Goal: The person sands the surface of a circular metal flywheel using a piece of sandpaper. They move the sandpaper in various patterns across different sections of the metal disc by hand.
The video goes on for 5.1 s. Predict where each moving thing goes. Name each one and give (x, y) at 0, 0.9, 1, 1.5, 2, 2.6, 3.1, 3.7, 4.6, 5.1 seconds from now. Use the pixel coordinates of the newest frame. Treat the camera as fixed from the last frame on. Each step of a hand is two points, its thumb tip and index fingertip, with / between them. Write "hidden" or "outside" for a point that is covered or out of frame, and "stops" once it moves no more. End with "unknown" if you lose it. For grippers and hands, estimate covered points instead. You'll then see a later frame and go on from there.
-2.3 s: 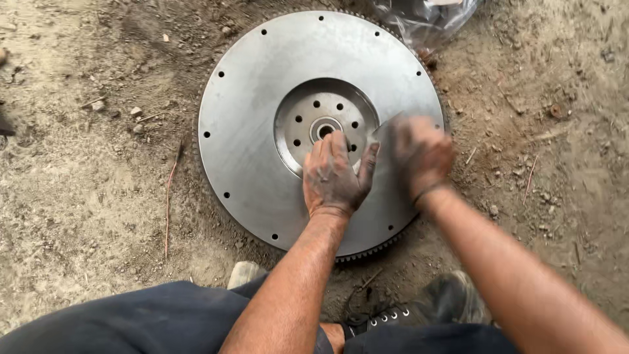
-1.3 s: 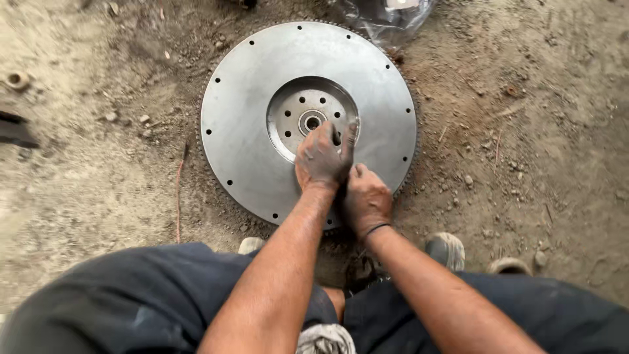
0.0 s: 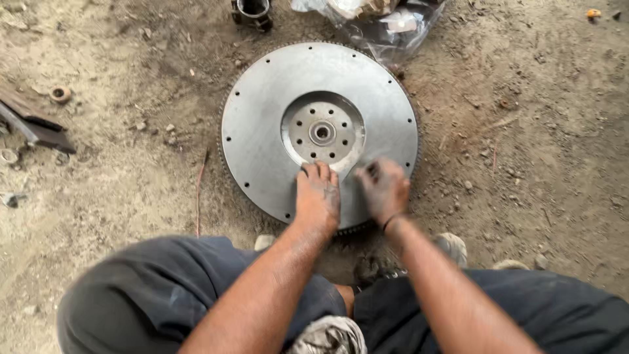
dark gray sandpaper: (372, 173) (374, 159) (367, 179) (384, 146) (390, 124) (380, 129) (381, 145) (380, 142) (393, 174) (385, 109)
left hand: (321, 206)/(321, 170) (344, 199)/(332, 171) (348, 192)/(340, 172) (365, 198)/(350, 175) (365, 196)/(353, 177) (350, 195)/(348, 188) (352, 196)/(349, 190) (352, 196)/(351, 190) (369, 188)/(373, 165) (372, 128)/(370, 109)
right hand: (357, 172)/(367, 173) (361, 161)/(365, 159) (355, 177)/(361, 173) (370, 149)/(380, 145) (377, 129)/(388, 126) (368, 134)/(377, 132) (369, 147)/(379, 148) (368, 144)/(376, 144) (383, 193)/(377, 172) (383, 139)/(373, 112)

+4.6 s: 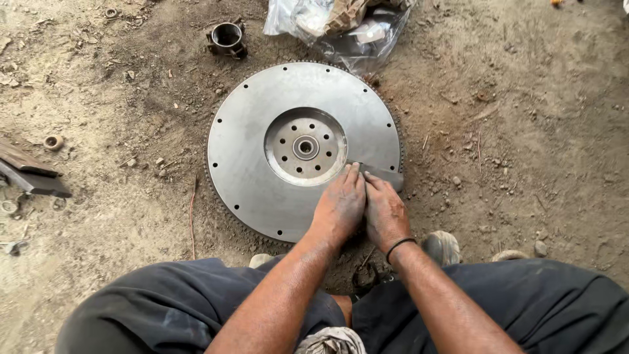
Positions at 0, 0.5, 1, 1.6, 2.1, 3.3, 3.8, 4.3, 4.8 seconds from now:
dark gray sandpaper: (378, 178) (366, 115) (375, 156) (370, 124) (374, 151) (372, 119) (369, 158) (367, 109) (362, 171)
left hand: (358, 194)/(359, 172) (356, 135)/(352, 117) (355, 179)/(356, 149) (356, 141)/(355, 122) (357, 168)/(358, 146) (355, 138)/(356, 115) (351, 178)/(353, 154) (352, 128)/(352, 107) (341, 189)/(343, 166)
right hand: (371, 198)/(362, 178) (368, 144)/(355, 120) (374, 182)/(361, 153) (378, 157)/(358, 132) (374, 192)/(363, 157) (369, 163)/(360, 129) (368, 197)/(363, 176) (359, 145)/(352, 122) (355, 213)/(353, 192)

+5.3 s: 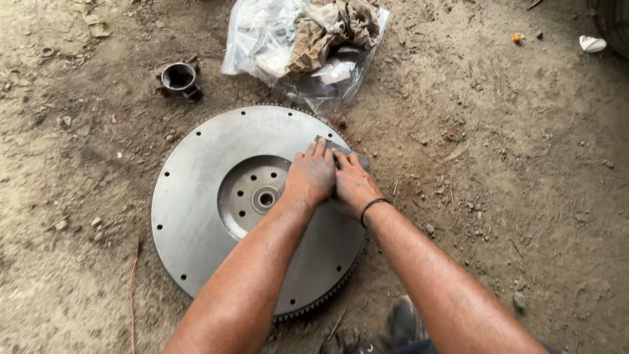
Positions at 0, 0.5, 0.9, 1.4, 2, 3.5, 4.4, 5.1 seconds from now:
dark gray sandpaper: (340, 153) (345, 215) (342, 194) (338, 135) (342, 215) (334, 177) (335, 169) (337, 171)
left hand: (324, 174)/(327, 149) (329, 234)/(330, 204) (327, 211)/(328, 186) (327, 159)/(329, 134) (327, 237)/(327, 205) (324, 196)/(323, 169) (323, 191)/(323, 162) (323, 193)/(323, 163)
right hand: (333, 196)/(324, 172) (342, 261)/(339, 228) (344, 238)/(333, 209) (335, 180)/(327, 152) (349, 254)/(339, 226) (337, 217)/(328, 193) stops

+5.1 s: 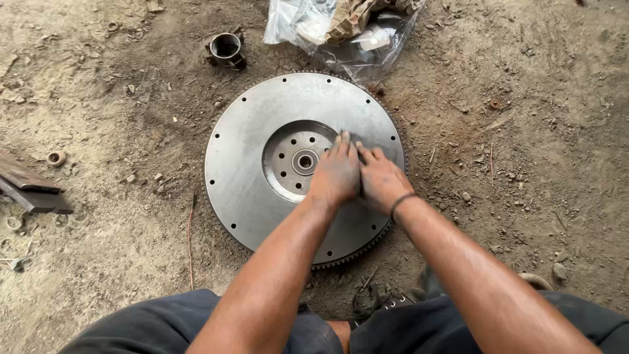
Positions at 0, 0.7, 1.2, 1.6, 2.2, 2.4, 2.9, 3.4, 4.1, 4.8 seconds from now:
dark gray sandpaper: (364, 148) (376, 205) (382, 118) (389, 142) (375, 150) (374, 112) (379, 151) (367, 151) (366, 140) (372, 121)
left hand: (349, 169)/(350, 140) (355, 227)/(360, 194) (365, 139)/(368, 115) (371, 161)/(369, 132) (361, 164)/(359, 138) (360, 133)/(359, 106) (363, 180)/(363, 145) (352, 177)/(350, 143) (353, 165)/(352, 135) (354, 148)/(355, 117)
right hand: (364, 193)/(356, 166) (367, 246)/(368, 218) (379, 157)/(376, 143) (379, 171)/(377, 153) (374, 184)/(367, 156) (364, 160)/(362, 122) (375, 201)/(369, 160) (365, 198)/(357, 158) (364, 194)/(358, 151) (353, 180)/(356, 127)

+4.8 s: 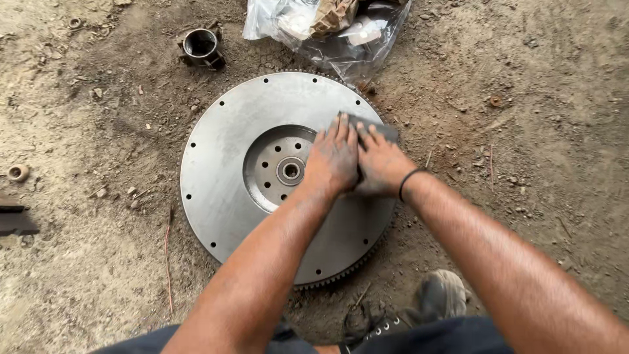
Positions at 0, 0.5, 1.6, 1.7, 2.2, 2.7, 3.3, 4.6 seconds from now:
dark gray sandpaper: (368, 129) (369, 147) (361, 103) (362, 116) (360, 207) (356, 208) (367, 193) (348, 103)
circular metal flywheel: (290, 176) (290, 176) (290, 176) (290, 176) (290, 176) (295, 174) (297, 177) (276, 174)
left hand: (349, 159)/(349, 123) (349, 181)/(349, 138) (343, 137)/(343, 100) (345, 150)/(343, 109) (337, 245)/(337, 197) (318, 274)/(313, 207) (357, 258)/(329, 201) (347, 133)/(340, 100)
right hand: (348, 193)/(351, 134) (347, 211)/(354, 149) (337, 173)/(345, 112) (337, 189)/(345, 123) (326, 287)/(345, 208) (331, 266)/(348, 210) (366, 229)/(359, 196) (359, 131)/(351, 103)

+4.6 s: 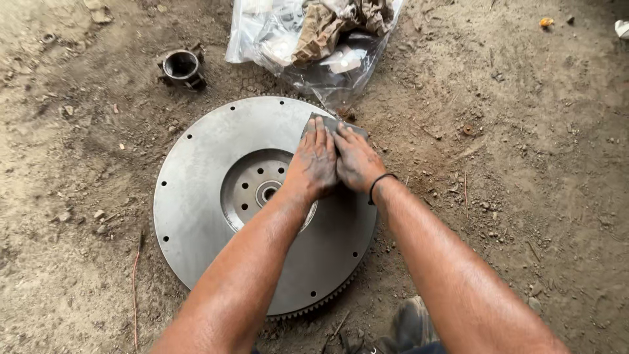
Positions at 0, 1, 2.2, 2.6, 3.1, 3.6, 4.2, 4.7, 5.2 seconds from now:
dark gray sandpaper: (332, 131) (337, 175) (330, 166) (334, 193) (338, 183) (337, 153) (334, 180) (330, 148) (334, 185)
left hand: (331, 159)/(324, 127) (327, 190)/(328, 175) (327, 176)/(323, 165) (328, 209)/(325, 195) (333, 195)/(331, 181) (333, 164)/(331, 149) (328, 194)/(326, 179) (323, 161)/(321, 143) (328, 198)/(328, 183)
right hand: (343, 158)/(335, 130) (346, 202)/(336, 178) (338, 182)/(326, 166) (344, 223)/(331, 197) (353, 209)/(337, 190) (347, 179)/(333, 160) (350, 217)/(332, 187) (338, 185)/(332, 154) (348, 226)/(335, 193)

